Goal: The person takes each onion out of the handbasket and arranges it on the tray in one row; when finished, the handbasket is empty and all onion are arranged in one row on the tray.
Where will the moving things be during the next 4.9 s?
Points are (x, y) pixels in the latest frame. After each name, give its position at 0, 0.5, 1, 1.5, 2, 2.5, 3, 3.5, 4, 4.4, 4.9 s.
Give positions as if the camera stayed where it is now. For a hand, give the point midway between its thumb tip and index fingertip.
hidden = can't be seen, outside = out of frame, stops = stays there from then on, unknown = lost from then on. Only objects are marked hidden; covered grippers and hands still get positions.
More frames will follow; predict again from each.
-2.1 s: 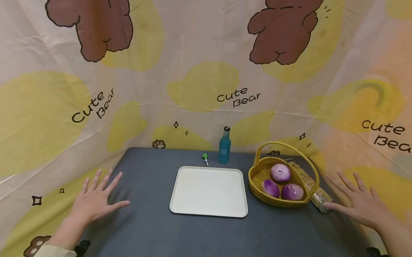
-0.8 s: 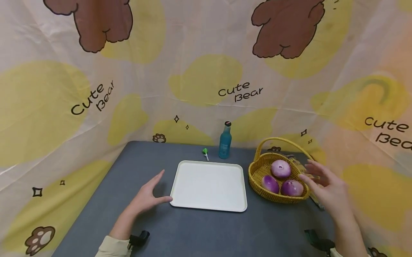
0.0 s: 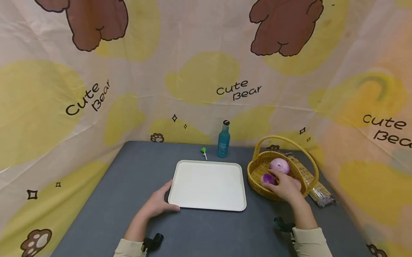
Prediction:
dark purple onion: (268, 181) (268, 180) (264, 169) (248, 164) (234, 162) (225, 163) (219, 164) (213, 164) (208, 164) (203, 164) (198, 165)
right hand: (263, 177) (262, 179) (260, 167) (244, 163) (230, 161) (220, 163) (214, 164) (208, 163) (202, 163) (198, 164) (192, 164)

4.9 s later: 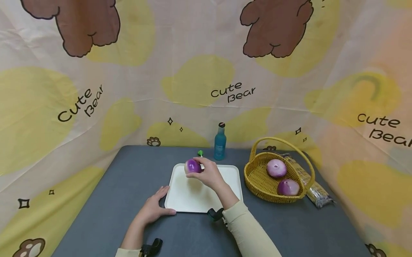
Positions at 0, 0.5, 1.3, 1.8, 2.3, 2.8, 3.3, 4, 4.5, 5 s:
dark purple onion: (193, 168) (186, 173) (181, 179) stops
right hand: (187, 168) (180, 173) (174, 179) (175, 177) (180, 171) (188, 169) (195, 168) (206, 166) (215, 165) (226, 164)

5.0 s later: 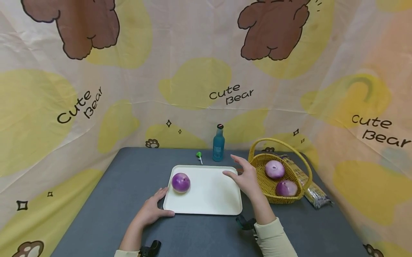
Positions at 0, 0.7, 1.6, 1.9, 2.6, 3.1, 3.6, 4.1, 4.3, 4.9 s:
pale purple onion: (275, 169) (275, 169) (275, 169) (275, 169) (273, 169) (272, 170) (272, 165) (268, 162) (267, 162) (262, 162)
right hand: (224, 164) (241, 162) (260, 159) (265, 160) (273, 165) (272, 168) (271, 164) (270, 160) (269, 160) (262, 160)

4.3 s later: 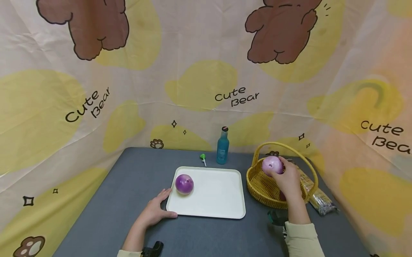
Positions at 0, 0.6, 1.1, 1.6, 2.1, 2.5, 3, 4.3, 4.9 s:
pale purple onion: (272, 166) (267, 166) (260, 166) (253, 166) (245, 168) (240, 169) (231, 171) (214, 174) (208, 179)
right hand: (273, 164) (266, 164) (260, 164) (252, 165) (243, 166) (237, 168) (228, 170) (211, 173) (206, 177)

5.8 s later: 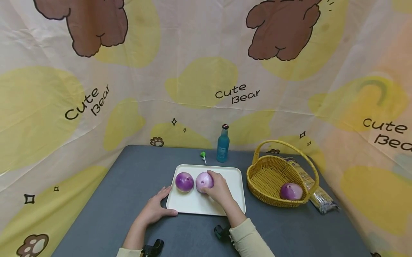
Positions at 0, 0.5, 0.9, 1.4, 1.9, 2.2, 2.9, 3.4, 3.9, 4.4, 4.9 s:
pinkish purple onion: (292, 191) (292, 191) (292, 191) (292, 191) (292, 191) (292, 191) (292, 191) (292, 191) (292, 191) (292, 191) (283, 191)
right hand: (201, 180) (201, 180) (202, 181) (205, 178) (215, 171) (223, 170) (240, 168) (255, 170) (270, 172) (277, 176) (280, 182)

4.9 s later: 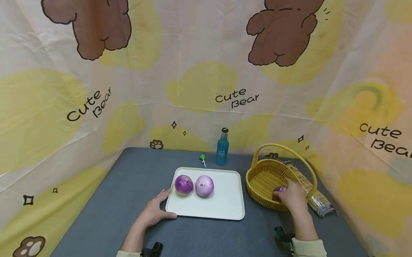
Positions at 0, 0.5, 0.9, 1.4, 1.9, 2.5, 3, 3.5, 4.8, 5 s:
pinkish purple onion: (283, 193) (281, 193) (279, 189) (275, 180) (269, 177) (259, 175) (250, 176) (239, 177) (225, 187) (224, 186)
right hand: (279, 185) (276, 190) (275, 186) (271, 177) (264, 173) (254, 172) (244, 173) (233, 175) (218, 184) (218, 185)

